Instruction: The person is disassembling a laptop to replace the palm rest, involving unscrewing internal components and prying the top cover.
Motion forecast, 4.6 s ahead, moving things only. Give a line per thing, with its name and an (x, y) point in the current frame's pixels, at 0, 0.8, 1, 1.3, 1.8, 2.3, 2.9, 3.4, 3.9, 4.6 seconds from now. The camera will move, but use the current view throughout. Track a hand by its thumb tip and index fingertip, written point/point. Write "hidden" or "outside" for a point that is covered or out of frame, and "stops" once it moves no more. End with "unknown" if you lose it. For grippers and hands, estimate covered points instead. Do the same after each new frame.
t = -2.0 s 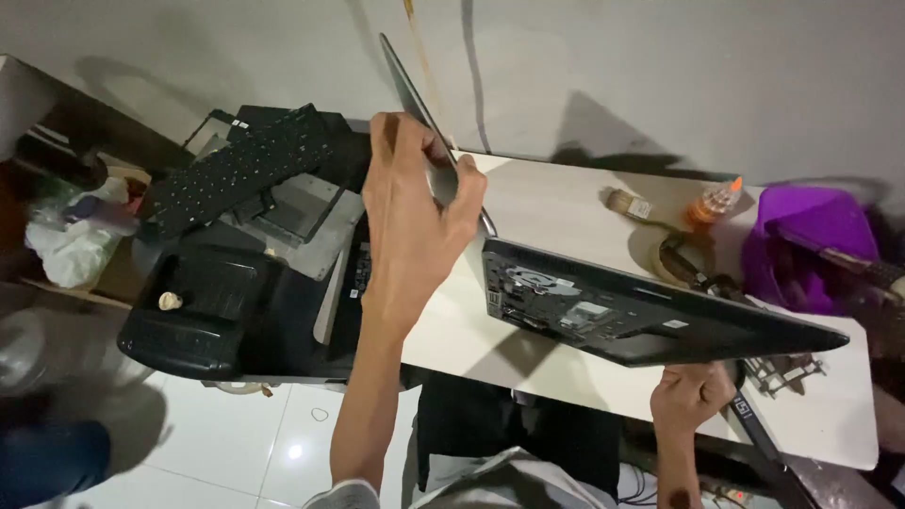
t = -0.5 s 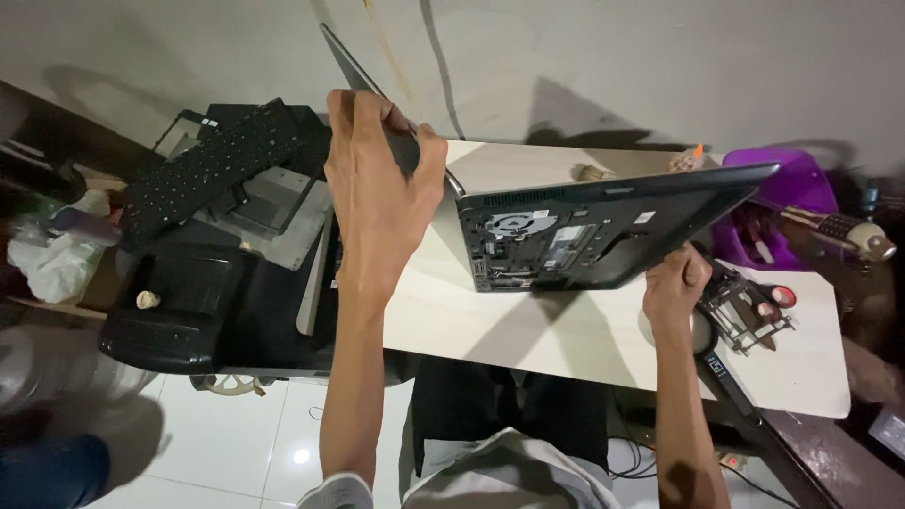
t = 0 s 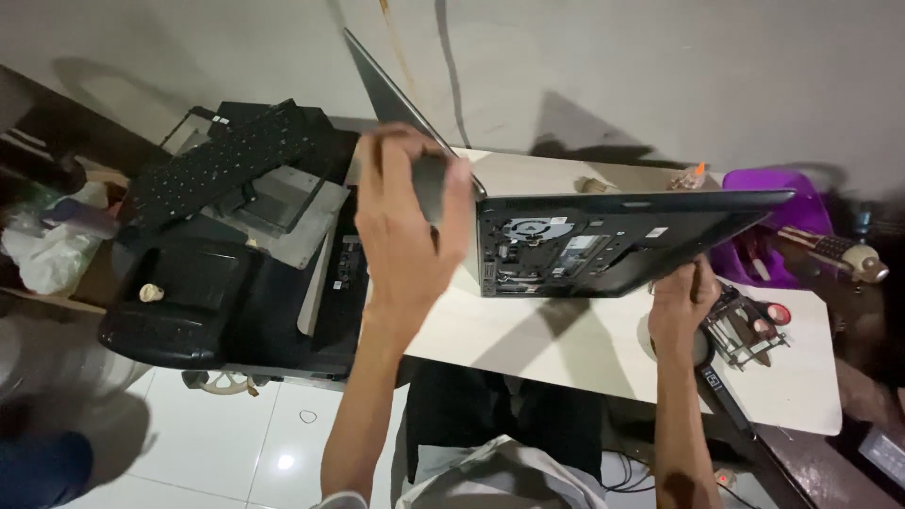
black Dell laptop: (544, 233) (566, 225) (573, 221) (566, 227) (565, 231) (558, 241) (548, 278) (541, 292) (543, 279) (542, 266)
thin metal pry tool with orange grip: hidden outside (807, 188) (729, 149) (732, 142) (719, 146) (719, 169) (711, 177) (723, 162) (681, 156)
left hand: (457, 161)/(433, 160) (581, 205)/(572, 196) (595, 191)/(591, 201) (587, 199)/(598, 200) (575, 204)/(590, 199) (557, 226)/(584, 200) (562, 242)/(583, 208) (558, 235)/(589, 213) (534, 227)/(580, 209) (572, 238)/(597, 206)
right hand: (688, 264)/(672, 273) outside (797, 195)/(861, 177) (708, 151)/(719, 148) (704, 152)/(706, 136) (686, 165)/(696, 143) (670, 175)/(692, 160) (663, 193)/(693, 172) (678, 177)/(706, 161) (651, 192)/(661, 160)

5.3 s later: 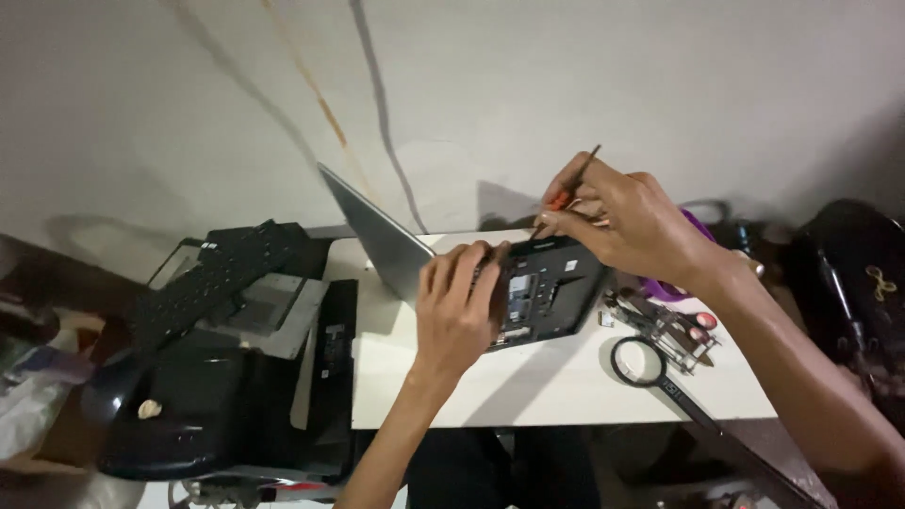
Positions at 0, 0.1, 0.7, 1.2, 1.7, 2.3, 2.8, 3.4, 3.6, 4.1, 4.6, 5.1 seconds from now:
black Dell laptop: (488, 287) (490, 283) (492, 275) (493, 275) (494, 277) (490, 273) (502, 279) (508, 277) (510, 280) (529, 273) (475, 283) (474, 279)
thin metal pry tool with orange grip: (563, 197) (569, 195) (544, 184) (573, 209) (568, 191) (569, 194) (570, 195) (554, 210) (603, 224) (604, 286) (604, 321) (604, 314)
left hand: (504, 270)/(503, 256) (503, 266)/(506, 249) (524, 255)/(513, 239) (503, 255)/(512, 230) (499, 252)/(511, 232) (507, 250)/(511, 234) (530, 252)/(516, 238) (537, 248)/(527, 234) (509, 260)/(525, 237) (532, 265)/(530, 242) (407, 216)/(352, 185) (416, 206)/(347, 180)
right hand: (543, 222)/(546, 197) (550, 224)/(550, 199) (543, 209)/(545, 195) (562, 224)/(568, 208) (551, 214)/(560, 198) (565, 248)/(563, 238) (555, 225)/(558, 205) (554, 219)/(553, 214) (580, 232)/(573, 230) (658, 267)/(648, 254) (587, 306)/(585, 307) (590, 294)/(585, 293)

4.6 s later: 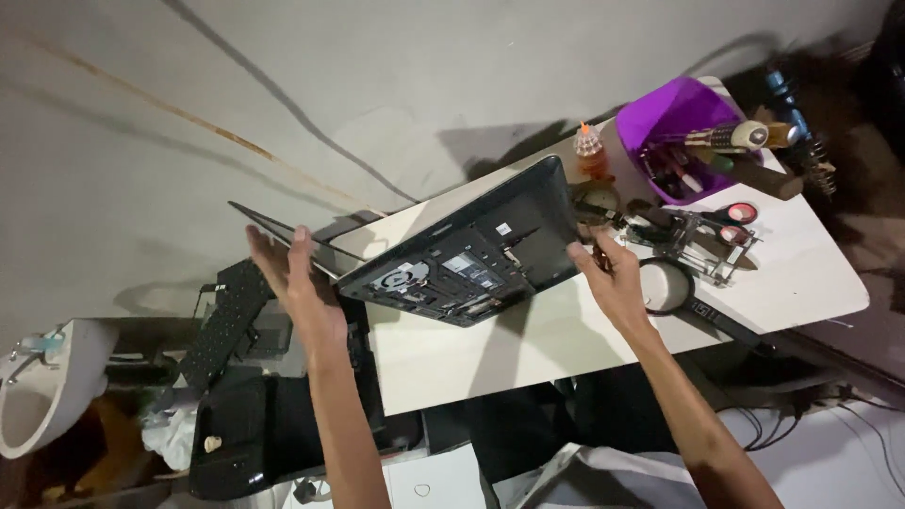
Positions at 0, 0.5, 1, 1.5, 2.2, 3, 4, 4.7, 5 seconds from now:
black Dell laptop: (424, 269) (432, 259) (443, 233) (442, 218) (444, 205) (450, 205) (457, 243) (435, 378) (447, 346)
thin metal pry tool with orange grip: (600, 254) (599, 246) hidden hidden hidden hidden (584, 215) hidden hidden
left hand: (306, 236)/(247, 221) (320, 217)/(252, 211) (321, 182)/(261, 184) (318, 170)/(269, 171) (327, 171)/(300, 166) (356, 252)/(339, 247) unknown
right hand: (575, 244)/(575, 244) (577, 227)/(573, 227) (578, 209)/(585, 232) (564, 204)/(588, 232) (571, 189)/(582, 224) (575, 189)/(587, 225) (558, 209)/(584, 218) (659, 348)/(608, 312) (585, 314)/(606, 346)

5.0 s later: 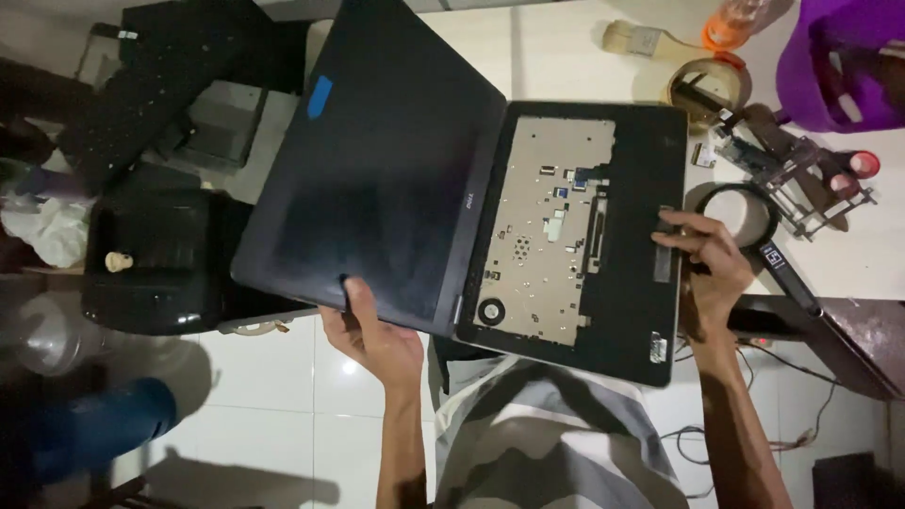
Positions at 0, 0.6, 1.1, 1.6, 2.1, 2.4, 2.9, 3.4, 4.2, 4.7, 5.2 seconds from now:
black Dell laptop: (484, 219) (471, 196) (467, 173) (466, 169) (467, 170) (467, 168) (461, 169) stops
thin metal pry tool with orange grip: hidden (647, 235) (654, 207) (649, 213) (645, 218) (642, 222) (628, 222) (649, 218) (680, 219) (664, 223) (659, 222)
left hand: (352, 288)/(333, 268) (343, 302)/(322, 294) (382, 275)/(353, 273) (551, 310)/(557, 286) (572, 274)/(552, 245) (573, 271)/(551, 240) (540, 294)/(539, 261) (534, 302)/(534, 280) (608, 220)/(606, 157) (613, 223)/(609, 147) (616, 221)/(608, 147)
right hand: (670, 228)/(674, 271) (637, 229)/(634, 208) (618, 194)/(630, 169) (676, 192)/(651, 189) (685, 208)/(653, 214) (625, 216)/(622, 199) (609, 223)/(612, 208) (634, 211)/(631, 201) (658, 209)/(657, 202) (648, 212)/(646, 201) (646, 210)/(641, 196)

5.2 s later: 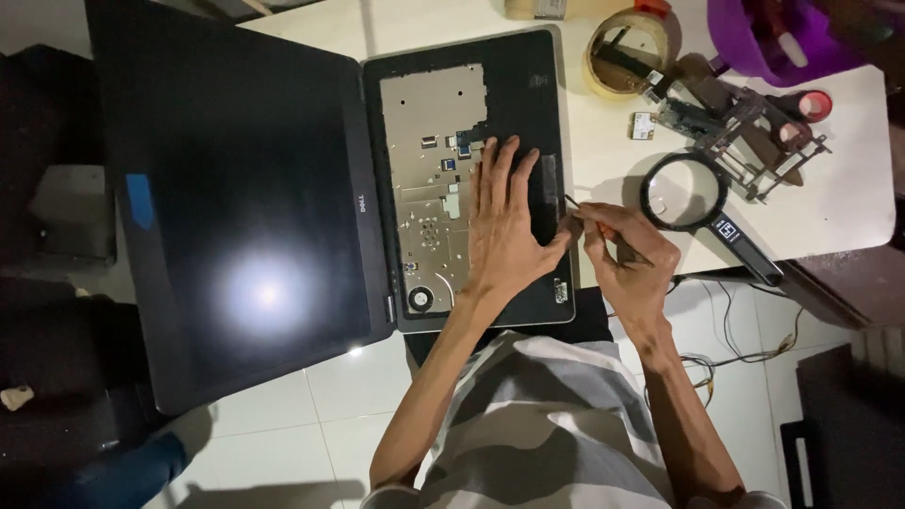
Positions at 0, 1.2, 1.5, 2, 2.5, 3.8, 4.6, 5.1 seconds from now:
thin metal pry tool with orange grip: (607, 230) (600, 242) (587, 232) (584, 224) (583, 207) (589, 178) (613, 160) (608, 182)
left hand: (564, 224)/(539, 149) (566, 224)/(537, 151) (562, 224)/(538, 152) (564, 222)/(538, 152) (562, 227)/(539, 151) (565, 220)/(533, 152) (566, 218)/(535, 156) (560, 203)/(534, 161)
right hand: (592, 217)/(582, 204) (579, 232)/(565, 220) (573, 238)/(564, 216) (570, 230)/(564, 211) (569, 213)/(562, 194) (566, 172)/(563, 177) (595, 164)/(588, 154) (588, 184)/(565, 163)

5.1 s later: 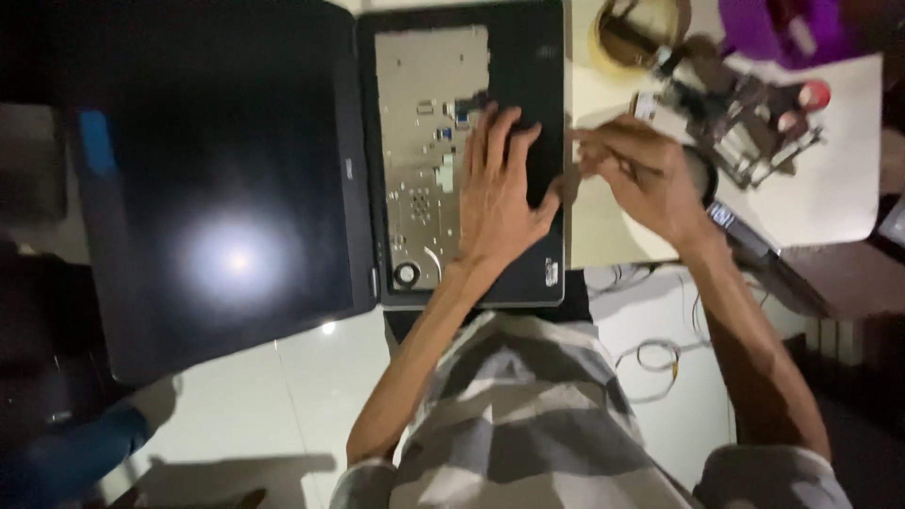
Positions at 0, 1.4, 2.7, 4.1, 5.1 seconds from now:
thin metal pry tool with orange grip: (615, 154) (633, 213) (606, 224) (625, 219) (628, 207)
left hand: (559, 176)/(536, 130) (541, 158)/(544, 125) (575, 207)/(563, 198) (545, 193)/(568, 179) (561, 178)/(562, 164)
right hand: (595, 155)/(570, 133) (612, 212)/(597, 206) (587, 210)/(590, 214) (597, 205)/(597, 206) (596, 196)/(593, 200)

